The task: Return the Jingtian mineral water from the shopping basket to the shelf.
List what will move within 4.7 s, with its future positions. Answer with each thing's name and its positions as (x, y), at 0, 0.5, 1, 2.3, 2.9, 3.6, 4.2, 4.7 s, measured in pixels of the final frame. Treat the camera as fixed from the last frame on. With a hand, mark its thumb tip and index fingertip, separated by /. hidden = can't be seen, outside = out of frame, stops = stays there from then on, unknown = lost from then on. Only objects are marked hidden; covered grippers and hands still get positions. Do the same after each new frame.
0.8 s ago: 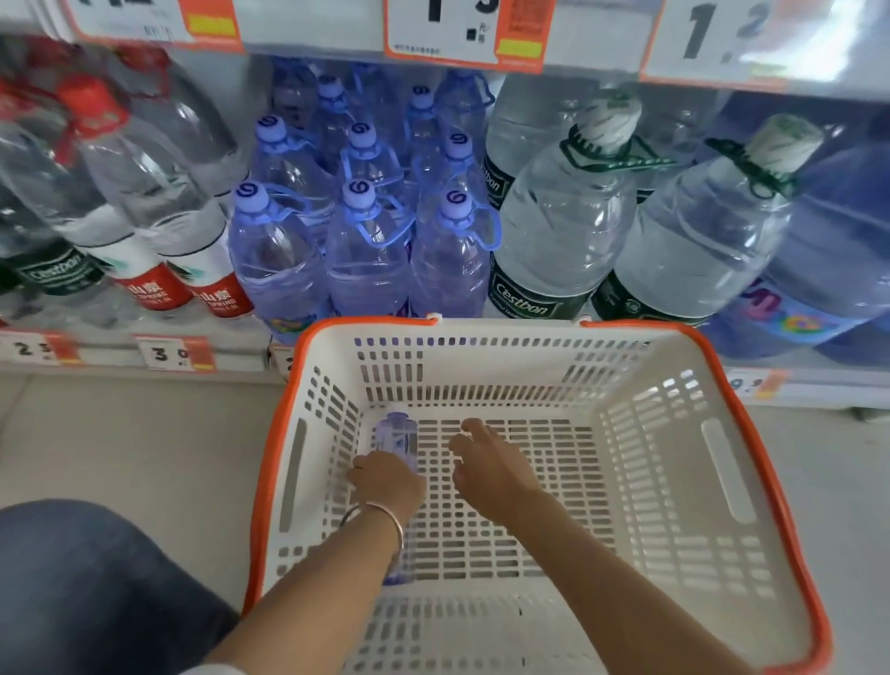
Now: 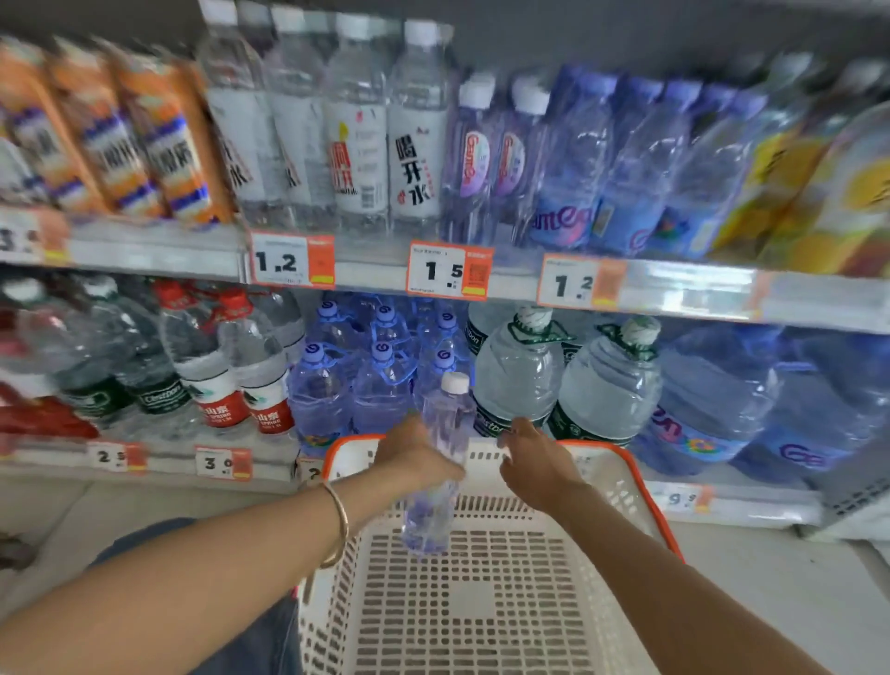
clear purple-tinted Jingtian water bottle with white cap: (438, 466) (454, 217) outside outside stops
left hand: (466, 472)/(421, 425) (511, 223)/(424, 141) outside outside outside outside outside outside
right hand: (510, 456)/(502, 441) (533, 260)/(514, 251) outside (545, 18)/outside (548, 22)/outside (549, 15)/outside outside outside

